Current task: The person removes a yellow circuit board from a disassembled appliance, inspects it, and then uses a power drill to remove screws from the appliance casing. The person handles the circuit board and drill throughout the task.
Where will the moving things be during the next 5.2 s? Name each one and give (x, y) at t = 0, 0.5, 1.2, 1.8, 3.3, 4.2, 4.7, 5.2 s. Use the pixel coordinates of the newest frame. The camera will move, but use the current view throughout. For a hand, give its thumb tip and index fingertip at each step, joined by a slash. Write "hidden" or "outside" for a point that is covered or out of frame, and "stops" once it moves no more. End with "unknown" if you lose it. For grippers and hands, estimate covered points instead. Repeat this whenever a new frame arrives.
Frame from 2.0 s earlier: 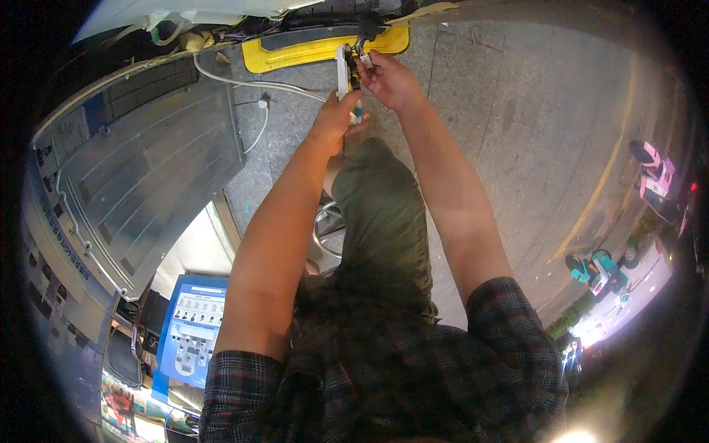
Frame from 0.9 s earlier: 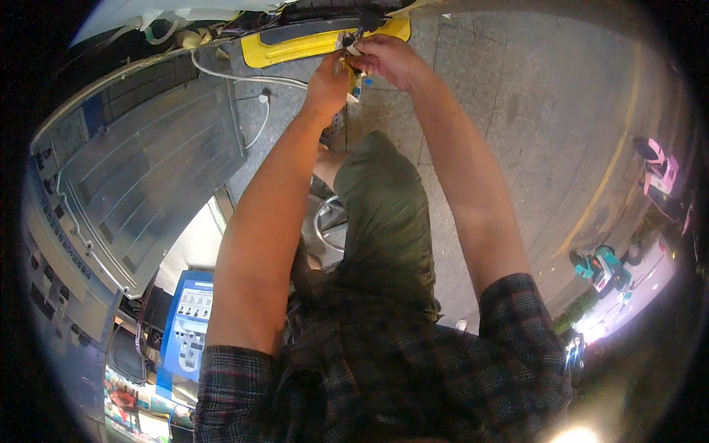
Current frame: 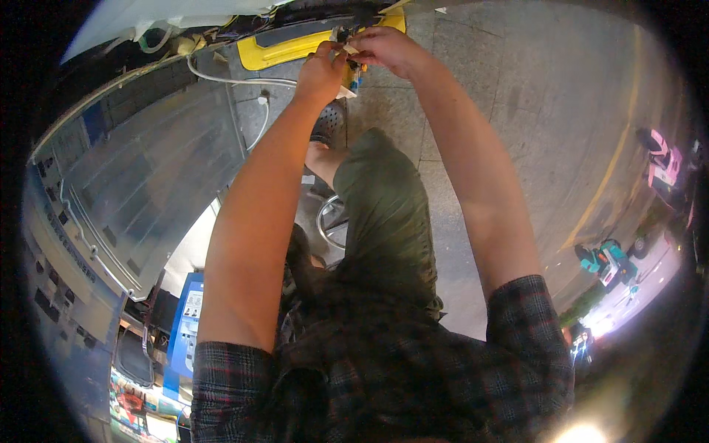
left hand: (343, 52)/(337, 43) (346, 48)/(341, 45) (343, 52)/(341, 48) (339, 54)/(339, 48) (339, 59)/(342, 54) (339, 84)/(323, 64) (349, 84)/(330, 60) (356, 70)/(348, 70)
right hand: (349, 41)/(348, 43) (349, 40)/(348, 40) (349, 43)/(347, 43) (352, 53)/(348, 40) (355, 57)/(354, 44) (355, 57)/(349, 42) (357, 41)/(358, 34) (345, 34)/(352, 33)

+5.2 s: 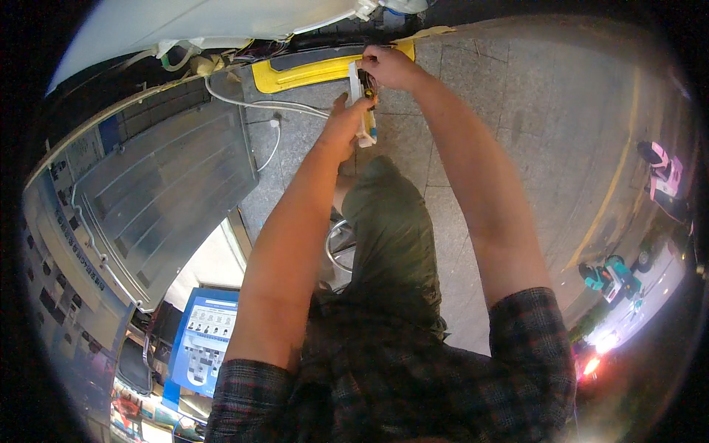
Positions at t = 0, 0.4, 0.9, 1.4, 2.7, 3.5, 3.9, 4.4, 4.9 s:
yellow circuit board in white plastic housing: (362, 104) (361, 102) (362, 109) (351, 108) (338, 70) (328, 77) (334, 91) (339, 93) (303, 136)
wire harness with white and blue connectors: (366, 66) (364, 62) (369, 62) (370, 69) (373, 77) (368, 81) (363, 73) (363, 75) (356, 68)
left hand: (369, 100)/(360, 98) (364, 94)/(367, 98) (356, 103)/(377, 104) (328, 99)/(356, 100) (324, 62)/(317, 65) (308, 72)/(302, 83) (302, 88)/(306, 93) (307, 92)/(312, 97) (280, 150)/(281, 149)
right hand: (358, 63)/(365, 62) (358, 59)/(360, 58) (372, 55)/(376, 47) (375, 74)/(367, 69) (378, 76)/(370, 67) (371, 77)/(359, 66) (372, 78)/(364, 71) (377, 80)/(365, 71) (364, 82)/(362, 66)

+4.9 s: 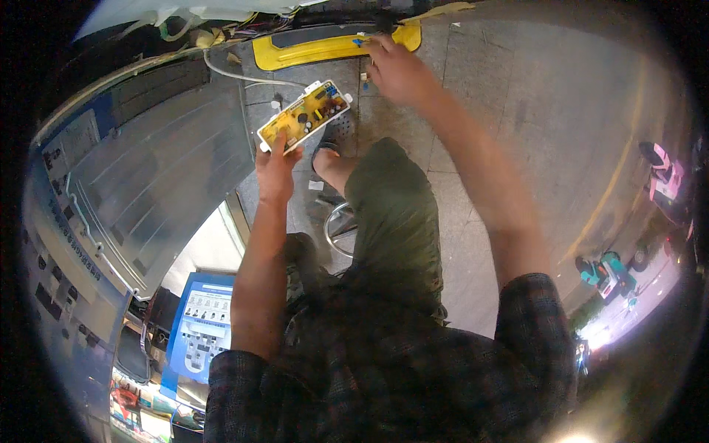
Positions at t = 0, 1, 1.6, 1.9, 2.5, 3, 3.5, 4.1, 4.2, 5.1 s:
yellow circuit board in white plastic housing: (305, 117) (292, 206) (266, 278) (254, 290) (240, 309) (236, 323) (221, 339) (225, 333) (225, 340) (229, 363)
wire harness with white and blue connectors: (362, 49) (362, 83) stops
left hand: (281, 131)/(282, 131) (265, 248)/(265, 223) (248, 316)/(250, 287) (239, 328)/(239, 298) (224, 344)/(225, 316) (218, 357)/(218, 330) (208, 374)/(205, 348) (200, 376)/(196, 348) (201, 379)/(198, 354) (227, 386)/(228, 362)
right hand: (369, 63)/(368, 46) (398, 175)/(406, 169) (364, 172)/(375, 161) (358, 168)/(371, 156) (356, 173)/(363, 159) (353, 188)/(359, 170) outside outside (345, 412)/(316, 386) (270, 355)/(252, 339)

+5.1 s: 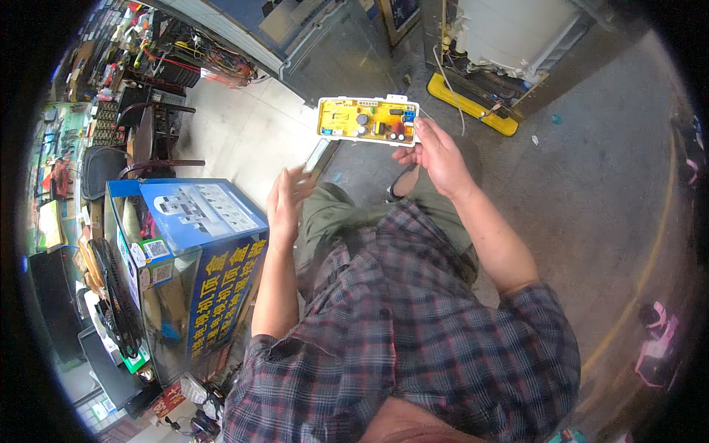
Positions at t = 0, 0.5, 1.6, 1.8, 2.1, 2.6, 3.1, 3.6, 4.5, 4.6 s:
yellow circuit board in white plastic housing: (368, 121) (367, 126) (354, 126) stops
left hand: (284, 173)/(300, 171) (191, 232)/(182, 227) (166, 248)/(142, 252) (204, 219)/(174, 220) (343, 149)/(342, 135) (352, 151)/(339, 133) (348, 149)/(341, 131) (344, 148)/(343, 129) (364, 155)/(351, 128) (364, 155)/(350, 128)
right hand: (422, 121)/(402, 123) (412, 127)/(396, 133) (402, 130)/(385, 129) (404, 129)/(386, 130) (397, 131)/(382, 136) (383, 141)/(378, 134) (383, 137)/(380, 136) (398, 125)/(384, 135) (397, 132)/(387, 135) (397, 131)/(387, 135)

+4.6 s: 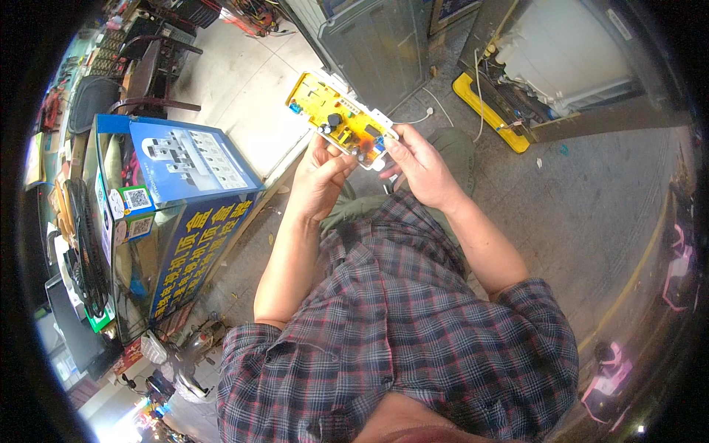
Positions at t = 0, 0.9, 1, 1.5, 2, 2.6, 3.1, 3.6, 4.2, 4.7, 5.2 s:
yellow circuit board in white plastic housing: (340, 121) (342, 118) (342, 118) (340, 116) (337, 118) (312, 114) (314, 105) (311, 107) (320, 113) stops
left hand: (349, 154)/(340, 118) (355, 159)/(340, 115) (354, 159)/(340, 116) (319, 135)/(341, 117) (291, 130)/(336, 113) (283, 126)/(307, 107) (274, 124)/(306, 102) (281, 122)/(305, 103) (290, 122)/(318, 106) stops
right hand: (392, 137)/(378, 136) (395, 142)/(378, 140) (396, 142)/(378, 141) (390, 144)/(373, 139) (373, 153)/(359, 153) (440, 294)/(435, 269) (514, 437)/(559, 437) (413, 199)/(407, 190) (429, 169)/(433, 161) (422, 178)/(428, 174) (421, 185)/(427, 181)

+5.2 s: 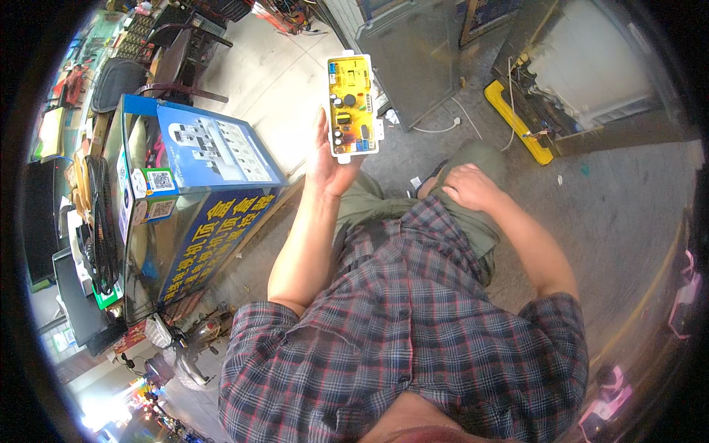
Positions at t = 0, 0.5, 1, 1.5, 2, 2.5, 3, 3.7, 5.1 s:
yellow circuit board in white plastic housing: (351, 106) (354, 106) (358, 110) (361, 111) (366, 113) (409, 138) (413, 134) (405, 133) (411, 144)
left hand: (318, 112)/(350, 100) (319, 113)/(353, 99) (323, 115)/(356, 101) (325, 116)/(360, 105) (335, 120)/(359, 108) (400, 170)/(365, 110) (390, 170)/(371, 131) (353, 138)/(374, 145) (369, 137)/(378, 140)
right hand: (446, 186)/(452, 184) (442, 180)/(449, 181) (439, 169)/(448, 171) (440, 169)/(448, 171) (437, 165)/(443, 166) (436, 123)/(411, 113) (443, 121)/(434, 102) (451, 119)/(442, 112) (458, 139)/(451, 118)

